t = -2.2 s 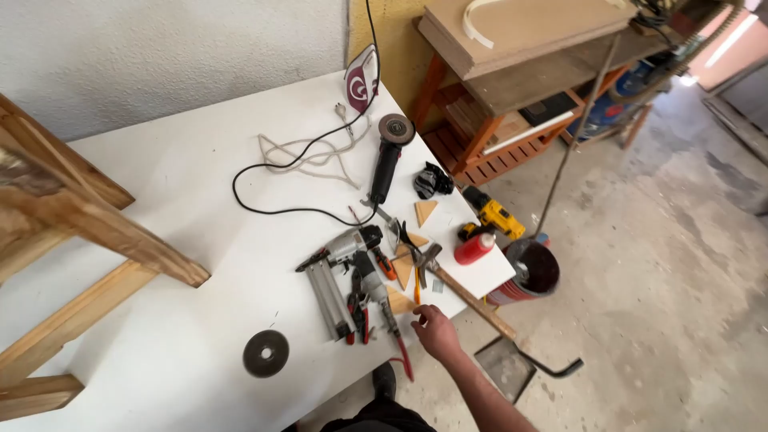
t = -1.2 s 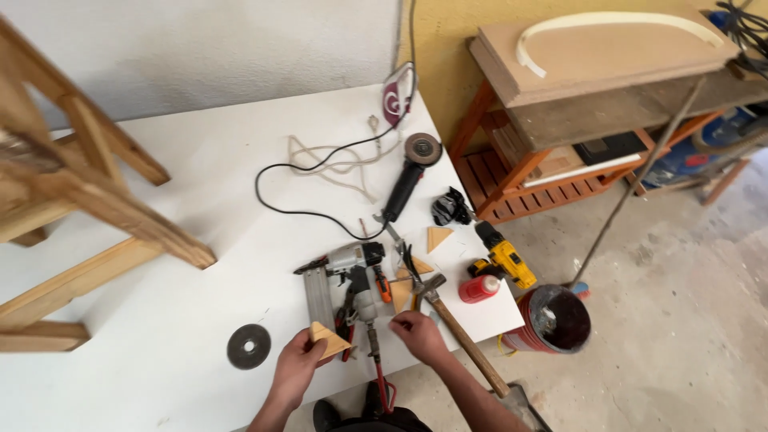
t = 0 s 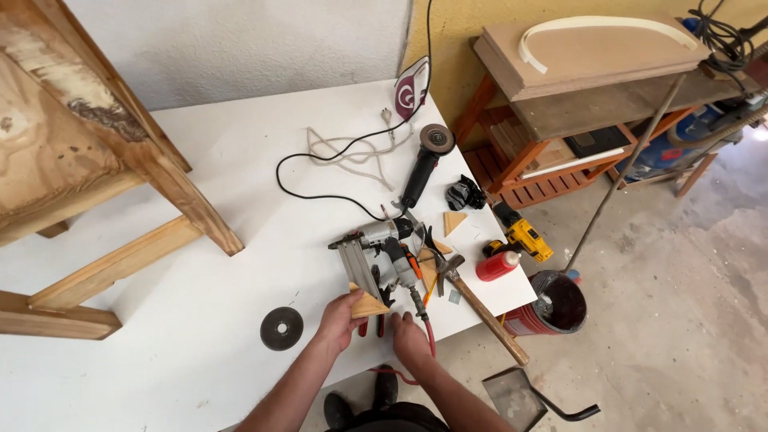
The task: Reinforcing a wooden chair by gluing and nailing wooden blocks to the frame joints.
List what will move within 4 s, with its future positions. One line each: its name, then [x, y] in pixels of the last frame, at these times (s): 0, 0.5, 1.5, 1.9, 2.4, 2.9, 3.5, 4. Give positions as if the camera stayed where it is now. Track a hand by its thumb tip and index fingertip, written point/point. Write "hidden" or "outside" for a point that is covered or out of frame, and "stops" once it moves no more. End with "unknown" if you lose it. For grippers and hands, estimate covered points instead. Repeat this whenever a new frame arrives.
triangular wooden block: [366, 304] [367, 292] [390, 276] [433, 272] [435, 267] [445, 266] [509, 297] [405, 320]
red and black pliers: [382, 312] [369, 312] [408, 321] [439, 303] [432, 294] [475, 285] [571, 306] [650, 290]
left hand: [361, 290]/[363, 292] [361, 278]/[362, 280] [378, 264]/[383, 269] [421, 262]/[414, 268] [434, 253]/[437, 254] [440, 249]/[444, 251] [515, 301]/[506, 302] [414, 319]/[408, 323]
right hand: [402, 331]/[396, 320] [359, 331]/[372, 313] [412, 333]/[396, 332] [446, 319]/[435, 328] [439, 304]/[443, 315] [477, 300]/[477, 308] [557, 309]/[568, 311] [652, 283]/[645, 289]

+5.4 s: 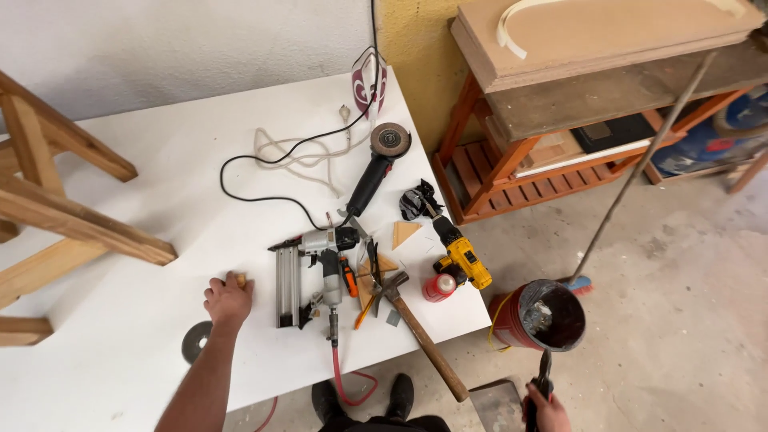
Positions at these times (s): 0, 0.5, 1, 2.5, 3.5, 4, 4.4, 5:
triangular wooden block: [240, 281] [229, 296] stops
triangular wooden block: [403, 232] [408, 228] [374, 230] [369, 324] [366, 303] [376, 310] [379, 310] [327, 293]
red and black pliers: [541, 385] [510, 385] [471, 384] [397, 343] [397, 319] [598, 332] [599, 336] [605, 341]
left hand: [251, 280]/[230, 274] [408, 241]/[401, 220] [385, 228]/[376, 227] [371, 284]/[358, 323] [360, 278]/[367, 304] [374, 309]/[379, 311] [375, 310]/[378, 306] [325, 280]/[332, 285]

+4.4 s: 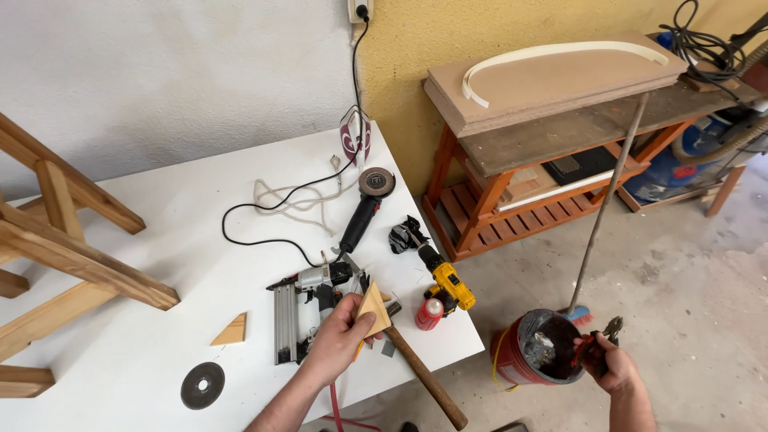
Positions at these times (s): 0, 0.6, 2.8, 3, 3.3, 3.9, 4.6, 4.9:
triangular wooden block: [374, 310] [327, 309] [227, 325] stops
triangular wooden block: [384, 295] [384, 295] [354, 280] [380, 308] [396, 324] [406, 327] [399, 317] [397, 316]
red and black pliers: [596, 346] [603, 351] hidden [531, 393] [474, 372] [444, 365] [434, 362] [426, 360]
left hand: [371, 313]/[374, 312] [325, 298]/[333, 305] [349, 265]/[370, 265] [380, 287]/[401, 303] [398, 302]/[417, 325] [405, 315]/[412, 301] [408, 326]/[408, 311] [403, 321]/[409, 303]

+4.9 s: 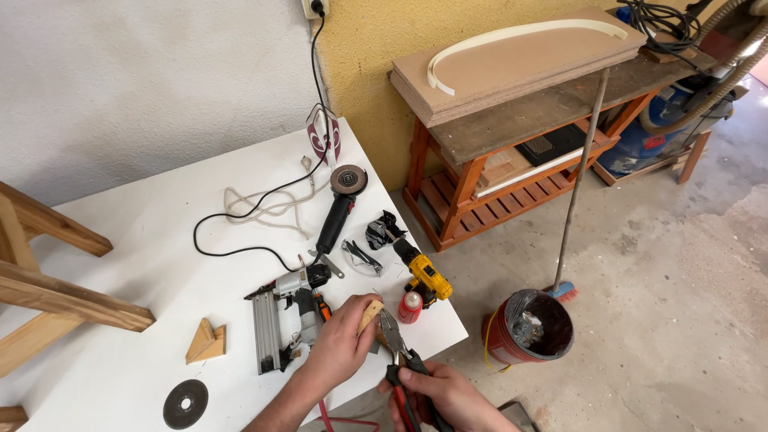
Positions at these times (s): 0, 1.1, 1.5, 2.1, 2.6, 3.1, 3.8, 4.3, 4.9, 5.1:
triangular wooden block: [370, 314] [350, 323] [332, 340] [336, 332] [338, 328] [340, 318] [368, 327] [367, 325] [371, 331] [379, 327]
red and black pliers: [400, 356] [385, 369] [364, 383] [355, 380] [357, 377] [389, 371] [567, 323] [587, 317] [603, 322] [604, 327]
left hand: [375, 320]/[380, 300] [354, 326]/[360, 311] [346, 321]/[348, 321] [351, 318]/[352, 319] [359, 318]/[358, 320] [369, 317]/[365, 312] [380, 318]/[387, 320] [373, 304]/[382, 315] [375, 310]/[385, 321] [382, 317]/[393, 322]
right hand: [398, 371]/[381, 390] [380, 387]/[372, 395] [361, 398]/[355, 422] [358, 393]/[337, 422] [363, 388]/[342, 423] [402, 388]/[381, 418] [567, 320]/[560, 329] [587, 310]/[573, 320] [600, 315]/[600, 326] [605, 320]/[598, 331]

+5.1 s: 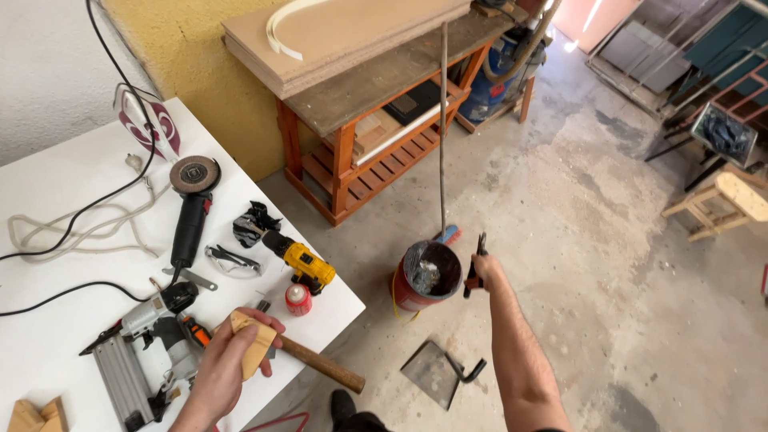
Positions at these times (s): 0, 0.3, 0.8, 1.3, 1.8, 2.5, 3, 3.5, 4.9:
triangular wooden block: [253, 341] [271, 327] [452, 244] [485, 234] [466, 245] [309, 318] [192, 247] [195, 342] outside
red and black pliers: [476, 263] [478, 268] [462, 289] [480, 335] [475, 339] [352, 335] [351, 344] [465, 257] [453, 337]
left hand: [255, 328]/[270, 329] [298, 323]/[290, 327] [454, 256]/[451, 253] [483, 252]/[474, 242] [476, 214]/[484, 245] [321, 289]/[337, 304] [202, 258]/[205, 260] [206, 331]/[207, 329] [198, 356]/[184, 344]
right hand: [476, 257]/[473, 268] [474, 254]/[470, 265] [466, 290]/[447, 295] [480, 337]/[464, 343] [476, 356]/[458, 351] [355, 347]/[342, 376] [342, 353]/[336, 378] [456, 245]/[449, 252] [446, 334]/[439, 345]

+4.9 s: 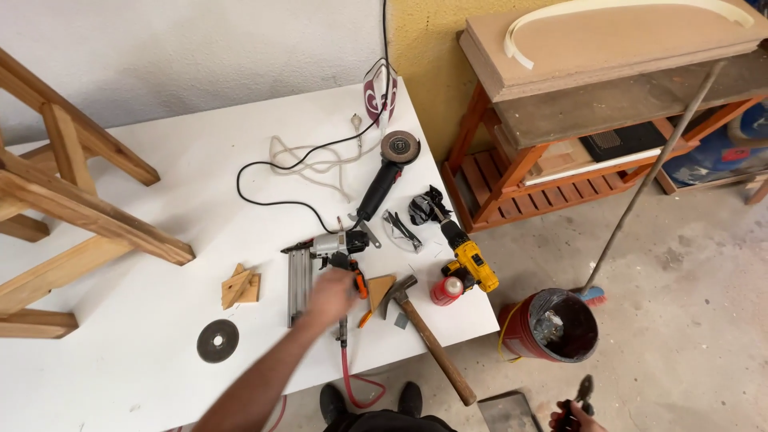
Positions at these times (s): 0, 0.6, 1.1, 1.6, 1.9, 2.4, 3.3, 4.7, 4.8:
triangular wooden block: [379, 288] [381, 266] [374, 283] [381, 301] [379, 289] [361, 293] [371, 317] [363, 288] [362, 287]
red and black pliers: [577, 406] [498, 378] [393, 358] [391, 361] [390, 359] [389, 369] [396, 376] [412, 316] [417, 326]
left hand: [354, 292]/[347, 278] [375, 261]/[395, 246] [359, 263]/[396, 264] [369, 278]/[405, 290] [384, 293]/[399, 285] [336, 276]/[377, 274] [377, 295]/[394, 306] [372, 277]/[378, 298] [367, 272]/[379, 292]
right hand: [571, 398]/[557, 404] [493, 386]/[479, 378] [399, 375]/[378, 376] [392, 378]/[370, 383] [393, 373]/[376, 394] [390, 385]/[360, 381] [396, 396]/[380, 407] [380, 338]/[386, 321] [385, 341]/[393, 332]

